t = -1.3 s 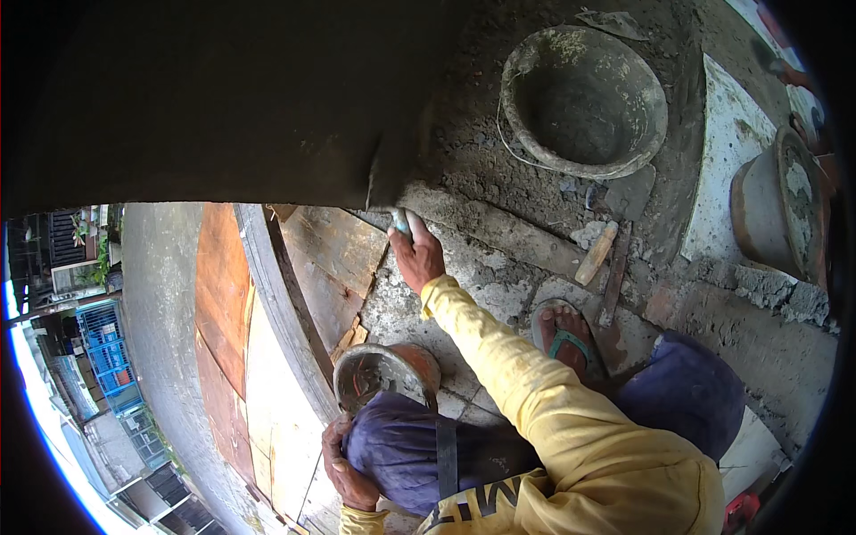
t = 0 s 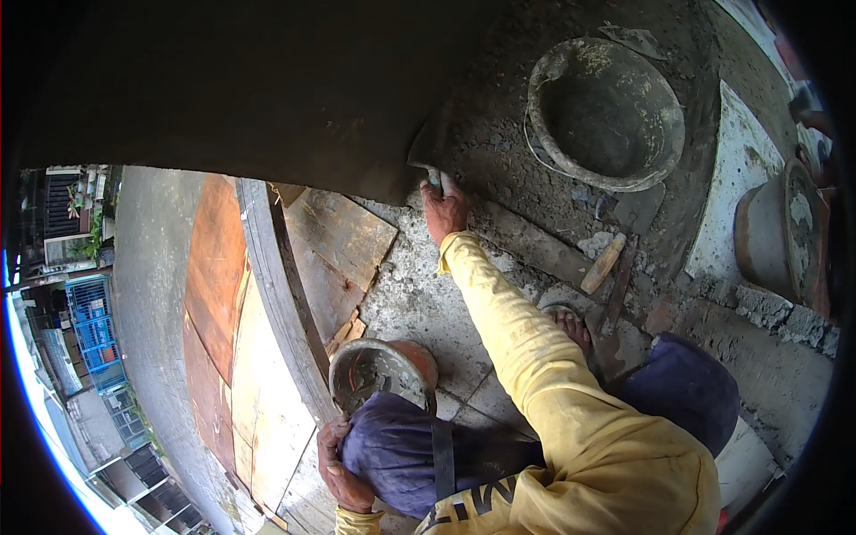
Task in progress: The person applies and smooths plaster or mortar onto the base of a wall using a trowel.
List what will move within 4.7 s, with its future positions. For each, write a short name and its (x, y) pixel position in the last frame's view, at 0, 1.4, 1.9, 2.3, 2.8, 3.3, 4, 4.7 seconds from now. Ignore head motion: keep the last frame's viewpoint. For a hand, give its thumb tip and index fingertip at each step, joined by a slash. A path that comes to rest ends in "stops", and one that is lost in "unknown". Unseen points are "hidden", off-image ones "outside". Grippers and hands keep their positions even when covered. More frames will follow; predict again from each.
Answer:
teal-handled trowel: (427, 154) (394, 362) (391, 384) (424, 271) (455, 171) (434, 155) (446, 142) (453, 126)
left hand: (328, 467)/(348, 430) (331, 356)/(349, 357) (329, 364)/(344, 360) (327, 389)/(340, 381) (334, 412)/(323, 401) (299, 419)/(309, 395) (305, 413)/(317, 388) (307, 411)/(321, 386)
right hand: (426, 183)/(433, 174) (415, 357)/(420, 341) (417, 379)/(424, 373) (458, 282)/(462, 282) (463, 212)/(464, 213) (435, 181)/(446, 173) (449, 165)/(457, 162) (458, 150)/(468, 142)

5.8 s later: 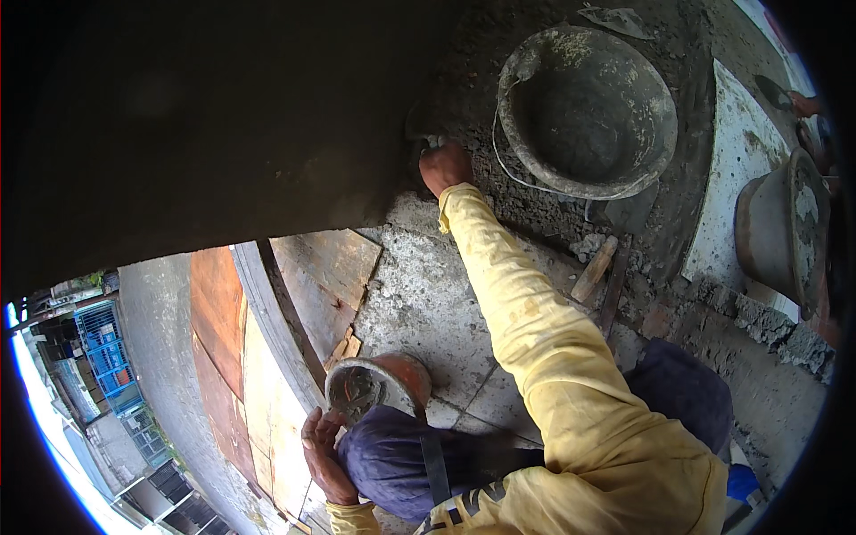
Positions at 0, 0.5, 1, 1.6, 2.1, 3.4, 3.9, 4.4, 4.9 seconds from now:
teal-handled trowel: (421, 130) (404, 168) (370, 196) (399, 180) (391, 144) (415, 113) (426, 128) (409, 189) (432, 228)
left hand: (301, 438)/(318, 413) (298, 446)/(314, 417) (298, 445)/(317, 416) (296, 449)/(316, 420) (299, 444)/(319, 414) (304, 430)/(324, 405) (291, 446)/(307, 418) (317, 436)/(319, 422) (331, 413)/(346, 415)
right hand: (426, 151)/(430, 145) (403, 198)/(412, 190) (373, 240)/(388, 221) (396, 208)/(412, 200) (395, 180)/(407, 166) (426, 137)/(431, 123) (430, 146)/(432, 146) (402, 217)/(406, 220) (464, 260)/(468, 262)

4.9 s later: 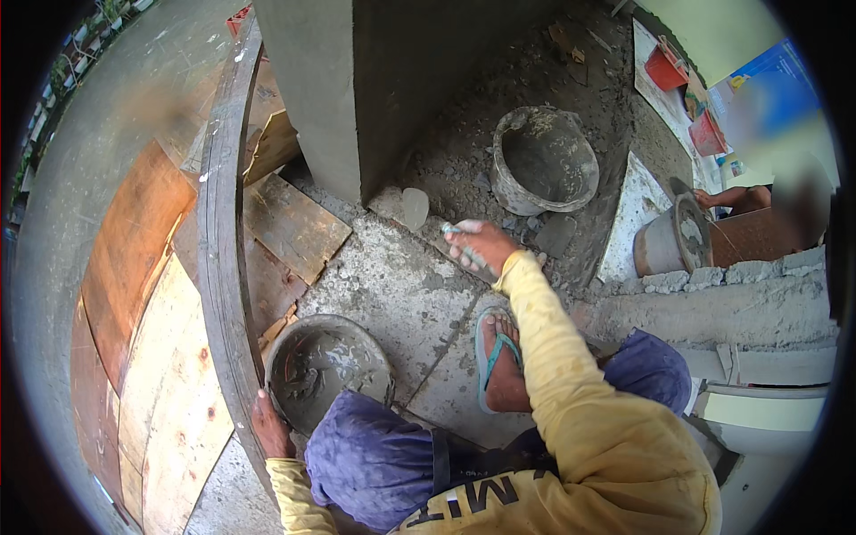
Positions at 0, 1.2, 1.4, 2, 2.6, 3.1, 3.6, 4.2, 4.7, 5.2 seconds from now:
teal-handled trowel: (419, 213) (349, 372) (349, 372) (349, 372) (349, 372) (349, 372) (349, 372) (349, 372) (349, 372) (370, 364)
wooden-handled trowel: (551, 247) (549, 248) (546, 249) (476, 249) (443, 123) (442, 153) (450, 131) (501, 225) (495, 238) (495, 238)
small orange bucket of mortar: (329, 370) (329, 370) (329, 370) (329, 370) (329, 370) (329, 370) (329, 370) (329, 370) (329, 370) (362, 357)
left hand: (263, 394)/(277, 403) (260, 416)/(254, 403) (237, 399)/(238, 399) (296, 330)/(275, 318) (260, 382)/(243, 370) (263, 388)/(248, 377) (265, 381)/(249, 370) (249, 409)/(241, 411) (281, 404)/(286, 417) (307, 384)/(311, 393)
right hand: (449, 235)/(448, 241) (517, 275)/(532, 275) (515, 272)/(530, 274) (481, 302)/(483, 295) (424, 140)/(421, 149) (425, 179)/(434, 181) (435, 149)/(430, 158) (506, 264)/(520, 253) (418, 281)/(421, 264) (402, 366)/(405, 352)

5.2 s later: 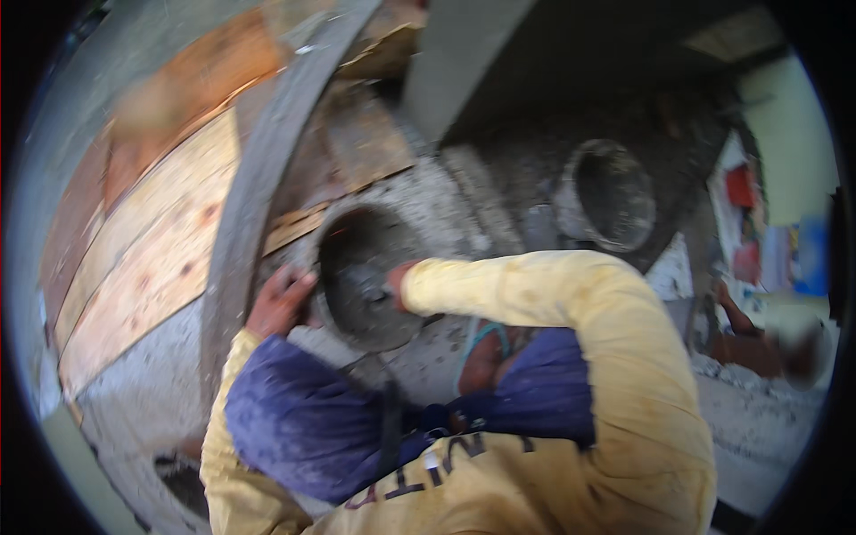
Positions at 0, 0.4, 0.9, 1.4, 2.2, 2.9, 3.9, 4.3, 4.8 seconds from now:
teal-handled trowel: (373, 290) (375, 286) (401, 226) (381, 241) (438, 188) (493, 129) (491, 136) (481, 136) (529, 116)
small orange bucket of mortar: (373, 277) (367, 274) (369, 271) (372, 274) (349, 276) (333, 289) stops
left hand: (310, 273)/(308, 285) (305, 269)/(306, 280) (308, 264)/(308, 279) (322, 266)/(327, 273) (282, 279)/(284, 296) (268, 316)/(277, 323) (265, 344)/(274, 350) stops
right hand: (403, 307)/(410, 296) (416, 275)/(418, 271) (444, 235)/(443, 218) (422, 244)/(418, 233) (469, 210)/(471, 191) (522, 147)/(524, 138) (515, 157)/(516, 143) (504, 156)/(505, 143) (549, 139)/(549, 124)

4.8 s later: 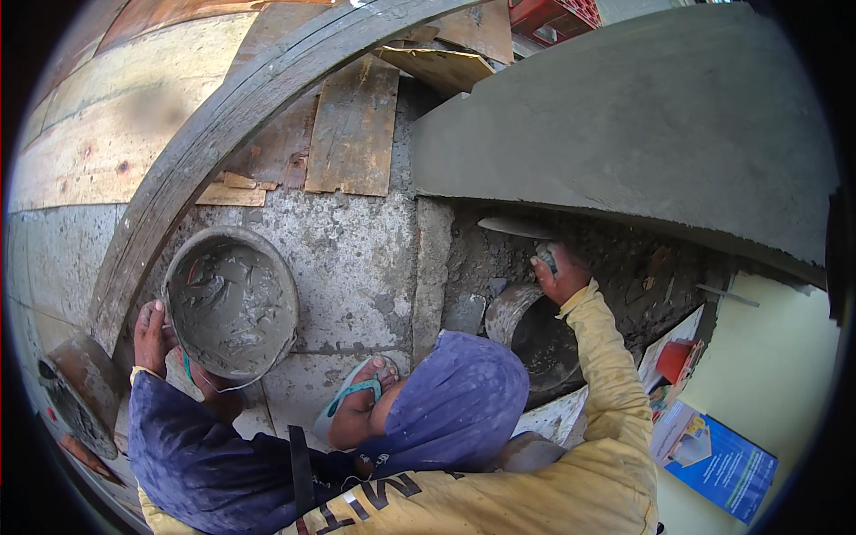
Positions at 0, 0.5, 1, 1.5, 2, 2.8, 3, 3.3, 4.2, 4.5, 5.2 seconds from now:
teal-handled trowel: (530, 231) (463, 206) (492, 211) (466, 212) (478, 208) (548, 233) (487, 224) (466, 205) (561, 222) (531, 242) (518, 212)
right hand: (532, 261)/(543, 244) (472, 240)/(482, 230) (505, 242)/(515, 231) (482, 247)/(491, 235) (485, 240)/(496, 228) (551, 268)/(561, 255) (497, 260)/(506, 245) (473, 236)/(483, 225) (559, 262)/(571, 246) (535, 278)/(547, 263) (516, 246)/(527, 235)

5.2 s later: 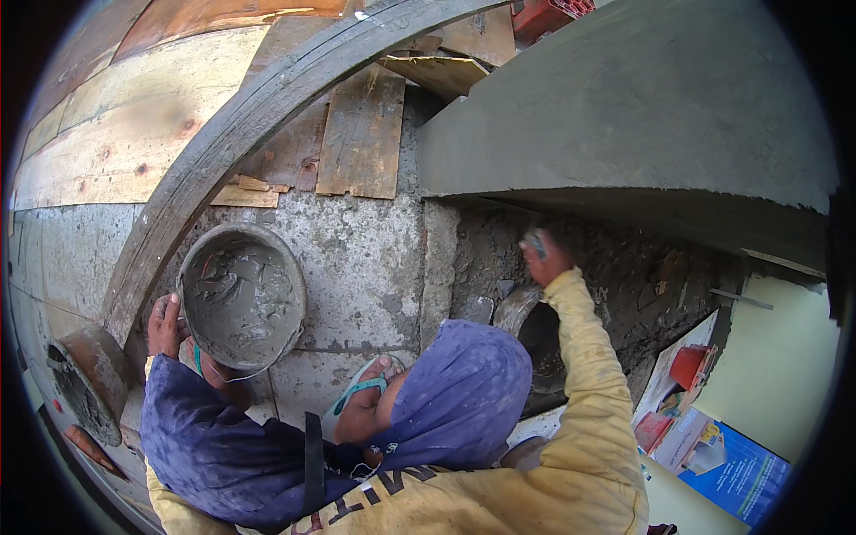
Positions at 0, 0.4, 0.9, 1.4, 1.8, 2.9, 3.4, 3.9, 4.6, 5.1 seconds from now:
teal-handled trowel: (522, 213) (467, 209) (474, 206) (496, 219) (477, 207) (500, 265) (303, 262) (393, 294) (451, 209) (421, 194)
small orange bucket of mortar: (242, 297) (242, 297) (242, 297) (242, 297) (242, 297) (266, 290) (297, 305) (307, 298) (267, 285) (267, 285)
left hand: (170, 295)/(177, 297) (171, 292)/(176, 294) (171, 294)/(179, 297) (173, 290)/(179, 292) (173, 293)/(178, 293) (211, 258)/(217, 258) (282, 261)/(285, 256) (270, 237)/(287, 239) (186, 250)/(177, 242) (158, 254)/(150, 232)
right hand: (521, 246)/(532, 235) (477, 246)/(487, 232) (480, 236)/(490, 223) (510, 250)/(518, 235) (484, 239)/(495, 227) (512, 309)/(521, 293) (333, 295)/(335, 279) (407, 327)/(422, 308) (426, 250)/(398, 237) (406, 219)/(379, 207)

